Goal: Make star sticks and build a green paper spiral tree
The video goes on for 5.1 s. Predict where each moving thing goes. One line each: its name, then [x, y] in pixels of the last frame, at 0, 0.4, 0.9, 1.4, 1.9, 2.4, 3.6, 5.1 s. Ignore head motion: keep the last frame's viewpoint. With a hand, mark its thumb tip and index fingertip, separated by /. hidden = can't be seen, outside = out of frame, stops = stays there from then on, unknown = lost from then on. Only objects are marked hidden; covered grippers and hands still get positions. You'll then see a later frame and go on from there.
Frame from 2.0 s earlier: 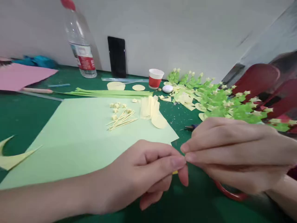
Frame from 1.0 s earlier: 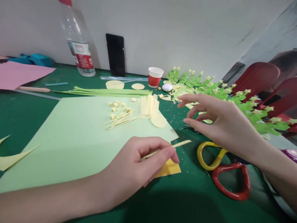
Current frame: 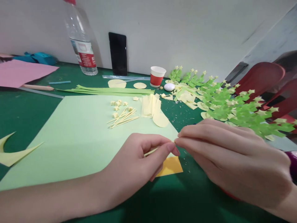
yellow paper-wrapped stick: [157, 149] [170, 142] [165, 138] [173, 140] [169, 136] [178, 140] [177, 144] [178, 147]
left hand: [175, 145]/[176, 166] [171, 142]/[177, 163] [169, 139]/[176, 157] [170, 141]/[175, 162] [169, 137]/[174, 160] [175, 143]/[185, 165] [178, 145]/[185, 170] [179, 149]/[182, 171]
right hand: [193, 139]/[185, 158] [193, 138]/[191, 153] [185, 127]/[184, 132] [189, 133]/[185, 147] [188, 115]/[188, 120] [190, 138]/[187, 148] [192, 138]/[186, 149] [180, 145]/[188, 165]

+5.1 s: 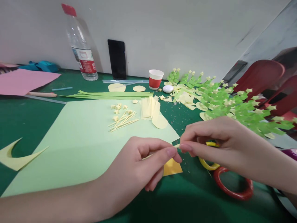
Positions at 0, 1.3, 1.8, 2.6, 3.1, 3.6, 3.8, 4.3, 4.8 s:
yellow paper-wrapped stick: [174, 147] hidden [186, 149] hidden hidden [131, 129] stops
left hand: [176, 149]/[179, 170] [182, 162]/[176, 178] [169, 149]/[169, 160] [167, 153]/[166, 174] [167, 157]/[169, 178] [165, 158]/[167, 181] [165, 159]/[167, 179] [125, 125]/[125, 131] [115, 121]/[119, 127]
right hand: [176, 146]/[184, 164] [175, 161]/[182, 171] [184, 146]/[204, 161] [135, 119]/[133, 115] [138, 114]/[137, 112] [144, 103]/[143, 101] [144, 103]/[143, 100] [140, 105]/[138, 101] [138, 104]/[137, 101]

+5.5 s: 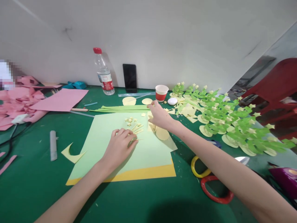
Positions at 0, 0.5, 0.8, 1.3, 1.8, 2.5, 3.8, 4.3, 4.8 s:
yellow paper-wrapped stick: [140, 143] [140, 143] [133, 140] [150, 155] [166, 148] [166, 165] [169, 155] [170, 157] [170, 157]
left hand: [136, 138]/[136, 140] [129, 140]/[131, 141] [127, 141]/[128, 144] [146, 151]/[147, 158] [167, 151]/[170, 153] [173, 162]/[174, 170] [170, 159]/[174, 174] [171, 159]/[171, 176] [170, 161]/[169, 178]

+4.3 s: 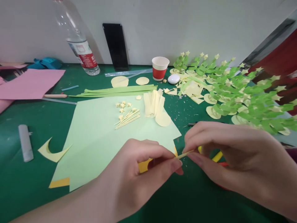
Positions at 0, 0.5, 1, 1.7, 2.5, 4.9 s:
yellow paper-wrapped stick: [179, 157] [179, 156] [178, 154] [174, 152] [168, 152] [158, 148]
left hand: [181, 159]/[182, 183] [179, 160]/[177, 184] [177, 158]/[176, 183] [174, 154]/[174, 172] [174, 152]/[175, 163] [161, 146]/[171, 154]
right hand: [187, 154]/[191, 167] [192, 153]/[194, 167] [189, 157]/[190, 171] [183, 152]/[180, 160] [222, 139]/[231, 144] unknown

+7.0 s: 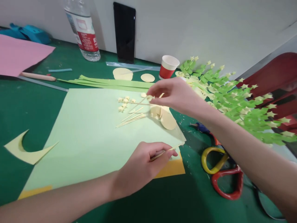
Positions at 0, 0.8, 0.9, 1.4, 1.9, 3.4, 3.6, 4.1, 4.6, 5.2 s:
yellow paper-wrapped stick: [166, 152] [164, 148] [164, 147] [165, 147] [164, 150] [163, 150] [163, 150] [163, 150] [173, 139] [104, 117]
small yellow paper star: [150, 98] [191, 113] [192, 121] [182, 137] [181, 138] [181, 139] [181, 139] [181, 140] [188, 129] [132, 112]
yellow paper-wrapped stick: [138, 104] [149, 107] stops
left hand: [173, 151]/[176, 165] [169, 146]/[175, 157] [170, 147]/[175, 156] [169, 147]/[173, 153] [170, 149]/[172, 155] [169, 150]/[174, 155] [168, 151]/[172, 155] [170, 151]/[174, 155] [164, 133]/[166, 131] [83, 95]/[88, 104]
right hand: [149, 103]/[146, 100] [189, 115]/[187, 110] [191, 122]/[190, 118] [183, 141]/[182, 133] [182, 144]/[182, 135] [181, 144]/[182, 136] [181, 144]/[182, 136] [181, 145]/[181, 136] [188, 133]/[188, 125] [105, 85]/[104, 84]

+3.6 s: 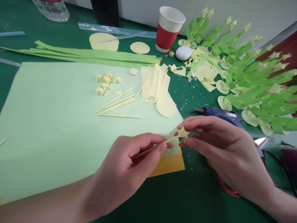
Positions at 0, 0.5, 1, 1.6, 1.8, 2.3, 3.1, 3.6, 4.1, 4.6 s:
yellow paper-wrapped stick: [156, 147] [157, 146] [171, 133] [66, 103] [33, 93] [22, 87] [26, 92] stops
small yellow paper star: [182, 133] [182, 133] [194, 118] [110, 94] [85, 86] [42, 73] stops
yellow paper-wrapped stick: [120, 116] [120, 116] [120, 116] [120, 116] [120, 116] [120, 116] [120, 116] [106, 122] [128, 146] hidden
left hand: [163, 148]/[168, 152] [165, 149]/[171, 152] [155, 126]/[159, 122] outside/[35, 82] [20, 78]/[37, 88] [38, 89]/[33, 96] [25, 123]/[40, 140] unknown
right hand: [182, 140]/[185, 129] [181, 141]/[183, 129] [195, 125]/[196, 112] [58, 48]/[59, 46] [32, 50]/[43, 56] [24, 60]/[36, 64] [100, 55]/[106, 56] [124, 121]/[132, 121] [158, 148]/[157, 158] unknown

